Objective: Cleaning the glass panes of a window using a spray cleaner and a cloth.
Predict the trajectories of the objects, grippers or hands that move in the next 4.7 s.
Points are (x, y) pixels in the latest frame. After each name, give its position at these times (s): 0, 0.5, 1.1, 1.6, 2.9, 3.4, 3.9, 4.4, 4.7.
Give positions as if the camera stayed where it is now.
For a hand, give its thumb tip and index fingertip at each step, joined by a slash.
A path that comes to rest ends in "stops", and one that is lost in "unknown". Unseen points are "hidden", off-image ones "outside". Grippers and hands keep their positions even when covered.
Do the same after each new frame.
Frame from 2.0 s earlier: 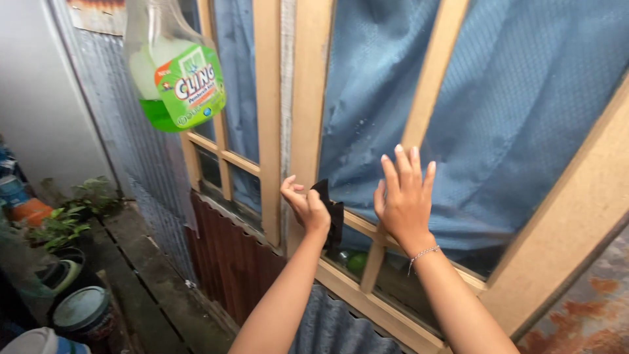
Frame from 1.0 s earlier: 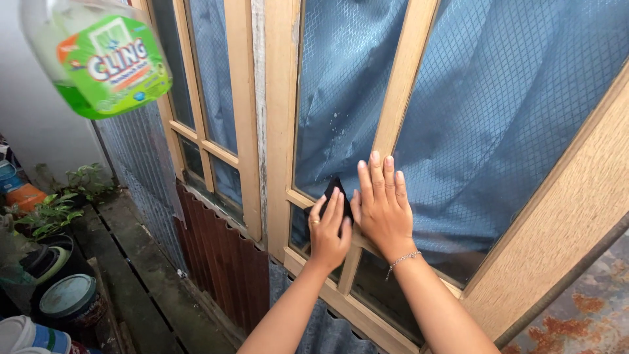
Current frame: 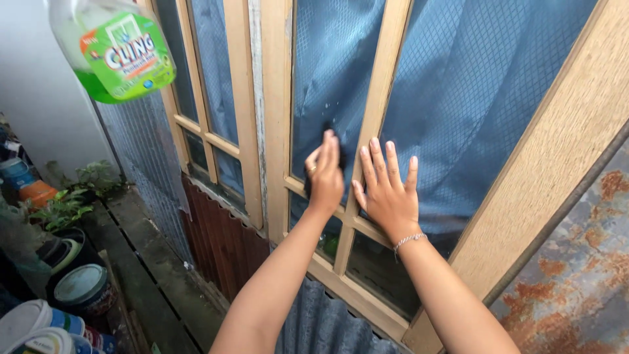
black cloth: (322, 165) (328, 143) (332, 125) (336, 100) (301, 66) (290, 79) (288, 68) (289, 57) (310, 69)
left hand: (333, 165)/(334, 138) (338, 144)/(343, 114) (339, 127)/(345, 93) (349, 102)/(357, 71) (315, 69)/(314, 35) (306, 82)/(311, 49) (310, 71)/(312, 34) (306, 59)/(301, 18) (341, 75)/(357, 43)
right hand: (356, 179)/(365, 146) (357, 183)/(367, 151) (365, 144)/(375, 106) (365, 145)/(374, 107) (361, 118)/(373, 73) (359, 119)/(371, 74) (356, 121)/(368, 78) stops

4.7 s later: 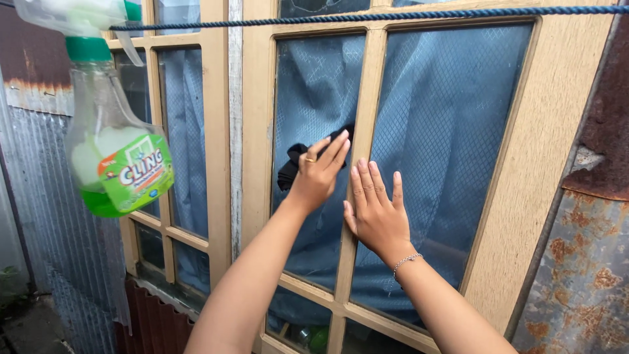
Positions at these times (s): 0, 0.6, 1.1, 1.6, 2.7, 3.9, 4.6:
black cloth: (307, 160) (284, 140) (284, 208) (288, 209) (286, 257) (301, 324) (286, 316)
left hand: (332, 165)/(346, 142) (304, 140)/(313, 106) (311, 201)/(320, 180) (302, 212)/(308, 185) (298, 259)/(291, 234) (320, 321)/(331, 303) (296, 313)/(309, 292)
right hand: (347, 201)/(356, 167) (346, 201)/(355, 167) (345, 203)/(354, 169) (346, 206)/(353, 173) (360, 267)/(367, 232) stops

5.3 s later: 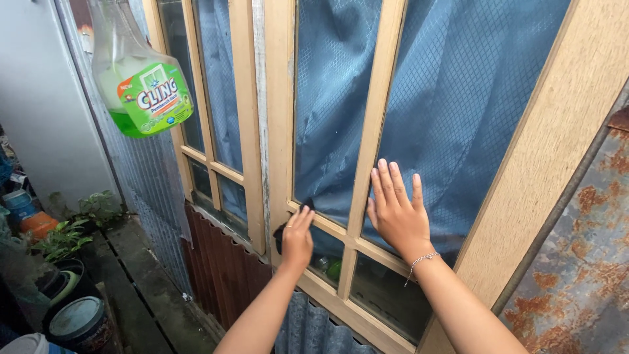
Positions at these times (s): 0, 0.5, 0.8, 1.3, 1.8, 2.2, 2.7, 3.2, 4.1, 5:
black cloth: (292, 226) (286, 214) (322, 233) (304, 229) (311, 256) (310, 253) (316, 256) (314, 256) (308, 263) (315, 255)
left hand: (306, 228)/(314, 211) (294, 221)/(305, 204) (326, 247)/(340, 234) (310, 232)/(317, 216) (315, 251)/(313, 234) (311, 248)/(312, 234) (318, 249)/(320, 235) (314, 254)/(316, 238) (317, 263)/(323, 248) (321, 258)/(326, 240)
right hand: (373, 199)/(377, 169) (374, 198)/(376, 169) (373, 200)/(376, 170) (372, 199)/(376, 170) (373, 200)/(375, 171) (372, 200)/(374, 170) (374, 199)/(376, 170) (351, 233)/(350, 205) (349, 243)/(351, 214) (349, 245)/(350, 216)

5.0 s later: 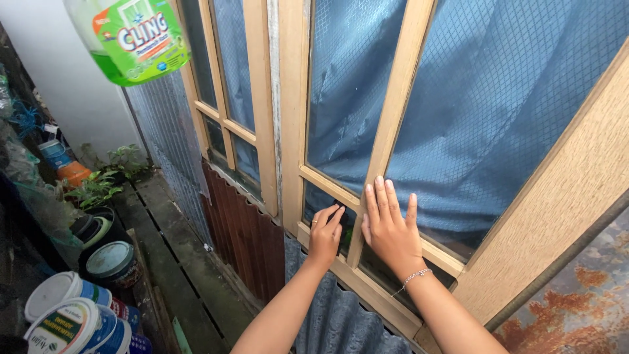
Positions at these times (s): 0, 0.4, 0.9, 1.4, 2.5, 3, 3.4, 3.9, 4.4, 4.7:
black cloth: (331, 222) (329, 220) (340, 240) (337, 250) (336, 257) (336, 250) (334, 242) (331, 240) (317, 237) (321, 218)
left hand: (337, 225)/(343, 207) (335, 217)/(340, 203) (344, 230)/(349, 215) (343, 237)/(348, 227) (326, 233)/(325, 226) (328, 240)/(327, 220) (328, 226)/(319, 204) (322, 218)/(311, 203) (312, 220)/(304, 200) (317, 200)/(309, 181)

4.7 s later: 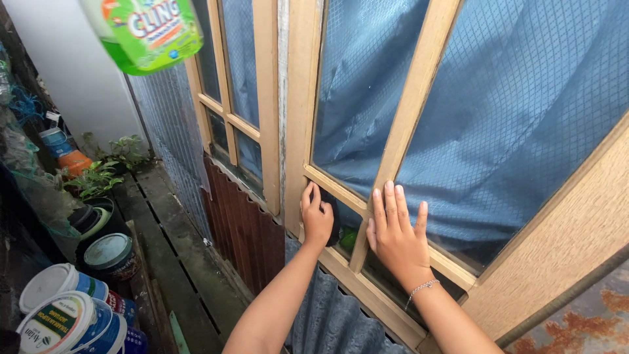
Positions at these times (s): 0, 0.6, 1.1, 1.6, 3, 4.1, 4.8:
black cloth: (327, 222) (330, 239) (332, 242) (332, 244) (310, 251) (347, 224) (324, 236)
left hand: (323, 203)/(316, 183) (322, 216)/(316, 197) (323, 217)/(319, 196) (323, 219)/(318, 199) (319, 250)/(311, 238) (294, 246)/(288, 216) (296, 236)/(288, 210)
right hand: (373, 219)/(379, 189) (372, 220)/(378, 188) (371, 221)/(378, 189) (370, 220)/(376, 190) (318, 277)/(315, 245) (339, 224)/(339, 204) (325, 239)/(327, 227)

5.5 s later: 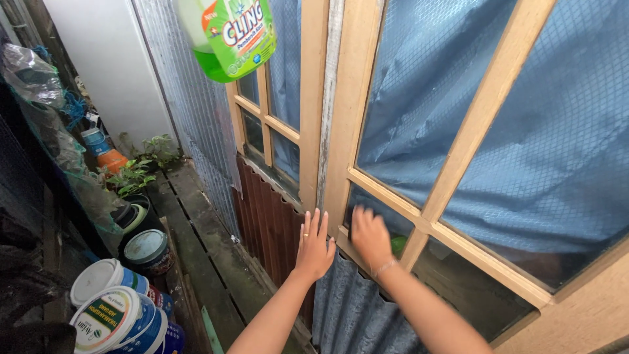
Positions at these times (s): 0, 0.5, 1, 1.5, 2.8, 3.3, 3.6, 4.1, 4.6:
black cloth: (362, 230) (375, 252) (408, 278) (407, 270) (412, 275) (414, 256) (413, 219) (377, 218) (365, 220)
left hand: (331, 240)/(324, 213) (348, 261)/(341, 232) (362, 276)/(360, 242) (368, 282)/(365, 247) (370, 292)/(360, 257) (361, 287)/(352, 254) (360, 267)/(352, 235) (338, 236)/(331, 204) (333, 237)/(328, 208)
right hand: (360, 230)/(360, 213) (371, 250)/(372, 234) (394, 272)/(396, 255) (401, 266)/(399, 246) (400, 267)/(400, 250) (405, 244)/(404, 225) (410, 221)/(410, 195) (374, 221)/(371, 200) (364, 221)/(363, 207)

